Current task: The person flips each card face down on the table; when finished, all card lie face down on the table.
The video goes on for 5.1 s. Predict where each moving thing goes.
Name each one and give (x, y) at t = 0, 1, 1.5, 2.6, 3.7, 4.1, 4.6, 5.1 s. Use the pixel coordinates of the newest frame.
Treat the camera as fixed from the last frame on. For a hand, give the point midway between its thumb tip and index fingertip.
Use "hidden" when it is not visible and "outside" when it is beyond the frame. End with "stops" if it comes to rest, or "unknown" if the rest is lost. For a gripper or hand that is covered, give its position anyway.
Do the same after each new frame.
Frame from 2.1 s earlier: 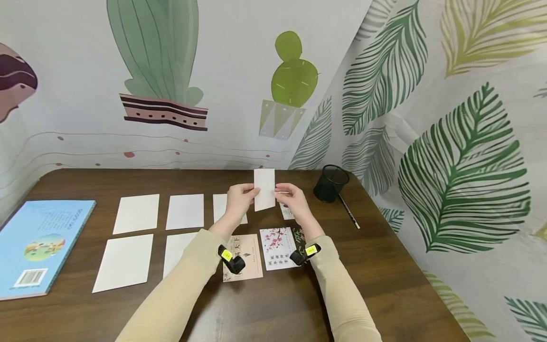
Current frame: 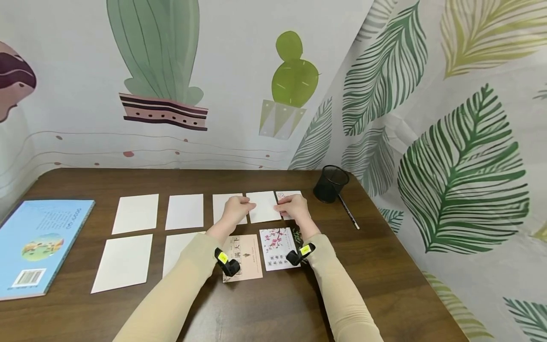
white card with red and blue illustration: (288, 197) (297, 204) (296, 204) (295, 201) (298, 199) stops
left hand: (253, 202) (288, 204) (288, 205) (287, 206) (284, 203) stops
right hand: (277, 206) (305, 204) (301, 201) (293, 201) (293, 201) (300, 202) stops

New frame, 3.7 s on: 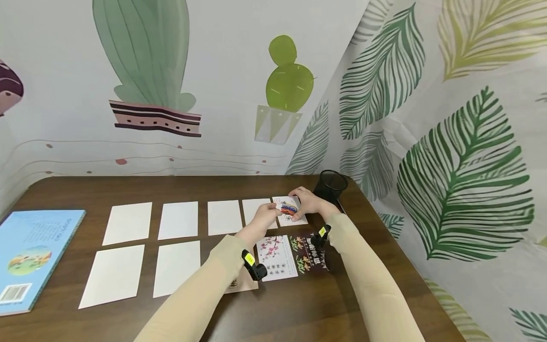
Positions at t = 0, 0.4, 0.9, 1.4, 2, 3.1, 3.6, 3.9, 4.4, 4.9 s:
white card with red and blue illustration: (290, 210) (290, 210) (290, 211) (291, 210) (292, 209) (284, 189) (285, 188) (289, 190) (294, 201) (295, 208)
left hand: (280, 209) (279, 208) (281, 209) (279, 208) (285, 206) (283, 192) (288, 194) (284, 195) (279, 205) (282, 211)
right hand: (291, 207) (298, 207) (299, 210) (298, 210) (297, 211) (285, 189) (285, 187) (298, 190) (306, 200) (307, 207)

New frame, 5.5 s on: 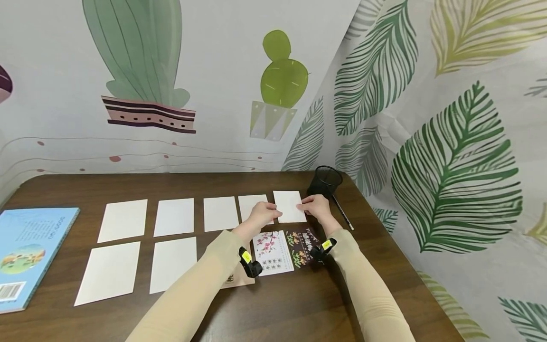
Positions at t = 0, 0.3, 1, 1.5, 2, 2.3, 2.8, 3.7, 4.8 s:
peach card with Chinese characters: (238, 277) (238, 277) (238, 277) (238, 277) (238, 277) (238, 277) (222, 274) (221, 269) (219, 234)
left hand: (280, 210) (280, 210) (278, 209) (252, 211) (212, 231) (204, 240) (209, 247) (208, 248) (228, 222)
right hand: (300, 205) (300, 205) (301, 204) (276, 217) (253, 246) (251, 249) (251, 251) (239, 247) (227, 214)

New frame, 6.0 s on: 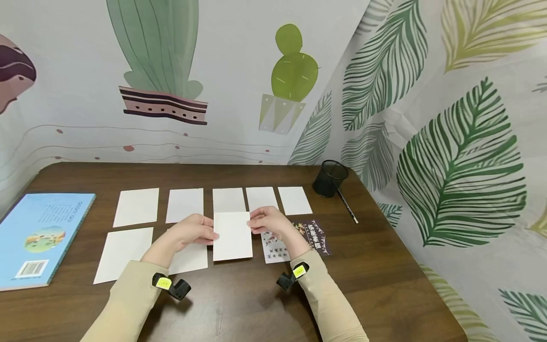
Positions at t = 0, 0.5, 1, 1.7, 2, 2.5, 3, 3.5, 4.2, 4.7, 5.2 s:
peach card with Chinese characters: (232, 236) (232, 243) (233, 243) (234, 249) stops
white card with plum blossoms: (276, 246) (276, 246) (276, 246) (276, 246) (276, 246) (280, 242) (278, 240) (278, 237) (278, 238) (269, 221) (258, 214)
left hand: (220, 235) (214, 232) (215, 232) (231, 220) (252, 226) (263, 231) (263, 229) (261, 229) (261, 228) (264, 217) (265, 217)
right hand: (248, 222) (248, 228) (248, 229) (271, 222) (287, 227) (292, 230) (290, 230) (288, 224) (280, 230) (272, 213) (257, 206)

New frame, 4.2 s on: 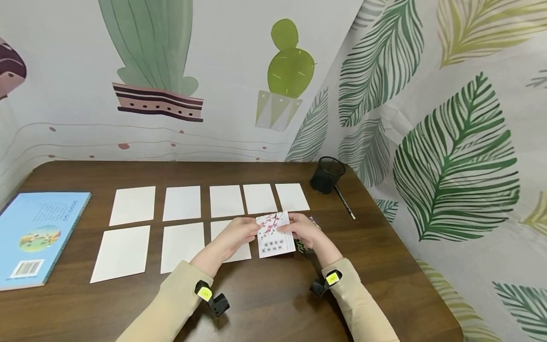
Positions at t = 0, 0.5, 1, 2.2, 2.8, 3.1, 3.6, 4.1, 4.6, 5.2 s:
white card with plum blossoms: (275, 235) (266, 219) (253, 211) (261, 221) (269, 233) (268, 235) stops
dark card with colorful pattern: (302, 244) (302, 244) (302, 244) (302, 244) (302, 244) (302, 244) (302, 244) (302, 244) (302, 244) (312, 236)
left hand: (258, 225) (261, 215) (262, 214) (249, 222) (252, 227) (251, 227) (253, 229) (253, 226) (276, 222) (296, 226)
right hand: (278, 227) (269, 210) (254, 203) (278, 211) (284, 221) (283, 224) (283, 227) (288, 223) (319, 218) (321, 224)

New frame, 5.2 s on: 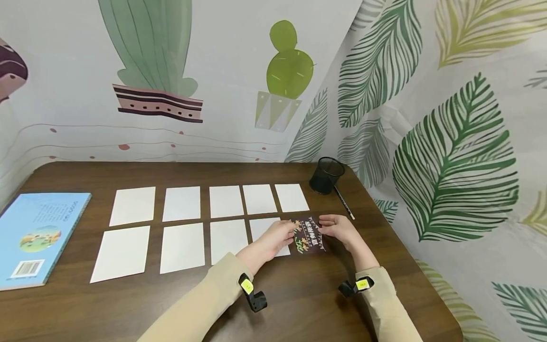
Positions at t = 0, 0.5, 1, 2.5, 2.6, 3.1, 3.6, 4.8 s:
dark card with colorful pattern: (308, 236) (308, 236) (310, 233) (290, 214) (290, 213) (290, 210) (295, 214) (302, 230)
left hand: (295, 226) (297, 228) (298, 229) (297, 215) (299, 214) (298, 211) (291, 216) (289, 228)
right hand: (320, 224) (319, 223) (317, 223) (296, 206) (295, 205) (295, 200) (305, 208) (313, 223)

